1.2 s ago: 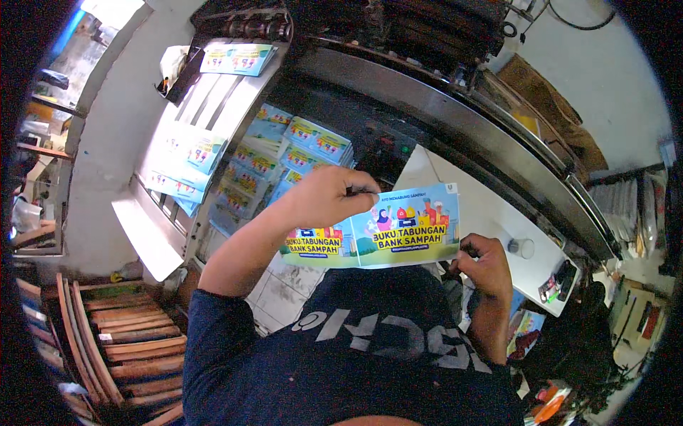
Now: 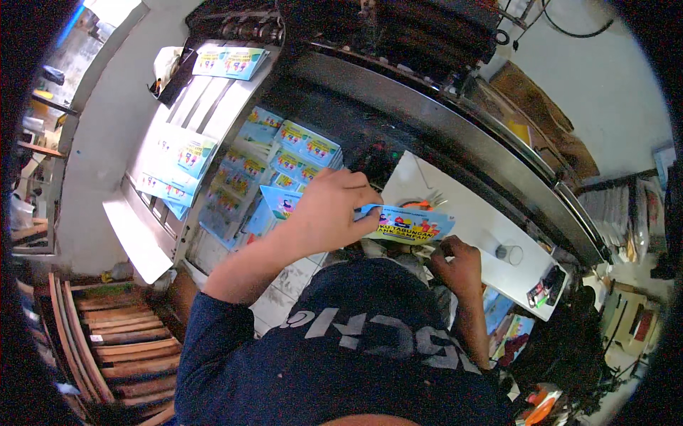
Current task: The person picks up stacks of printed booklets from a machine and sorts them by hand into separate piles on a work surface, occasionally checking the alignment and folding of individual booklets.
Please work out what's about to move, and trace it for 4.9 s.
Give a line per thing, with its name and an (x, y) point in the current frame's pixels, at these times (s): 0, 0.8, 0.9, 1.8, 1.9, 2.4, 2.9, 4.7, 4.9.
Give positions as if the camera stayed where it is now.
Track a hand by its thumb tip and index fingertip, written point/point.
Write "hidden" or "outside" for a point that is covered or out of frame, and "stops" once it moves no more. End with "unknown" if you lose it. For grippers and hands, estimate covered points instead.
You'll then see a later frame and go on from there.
colorful printed booklet: (361, 222) (362, 225) (361, 225) (363, 202) (363, 203) (361, 202) (361, 202) (355, 217) (375, 218)
left hand: (374, 214)/(371, 207) (380, 225)/(377, 216) (380, 228)/(380, 214) (382, 194)/(379, 184) (381, 193)/(379, 184) (381, 190)/(379, 174) (381, 192)/(378, 173) (366, 201)/(366, 193) (388, 204)/(389, 200)
right hand: (438, 253)/(443, 250) (430, 249)/(438, 246) (429, 249)/(438, 246) (414, 238)/(421, 235) (415, 238)/(420, 236) (415, 239)/(421, 236) (414, 238)/(420, 236) (403, 246)/(412, 241) (414, 258)/(418, 256)

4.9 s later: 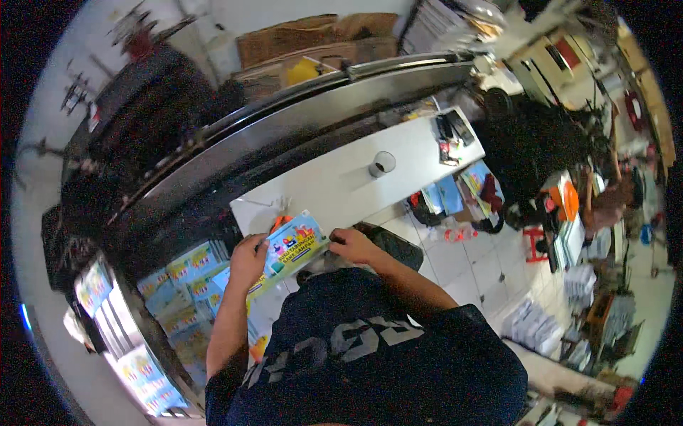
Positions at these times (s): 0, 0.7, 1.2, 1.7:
colorful printed booklet: (269, 261) (269, 246) (275, 247) (275, 247)
left hand: (265, 243)/(264, 237) (266, 232)/(265, 216) (227, 290)/(223, 275) (251, 329)/(249, 318)
right hand: (329, 247)/(332, 240) (339, 252)/(342, 247) (360, 327)/(364, 326) (377, 363)/(382, 360)

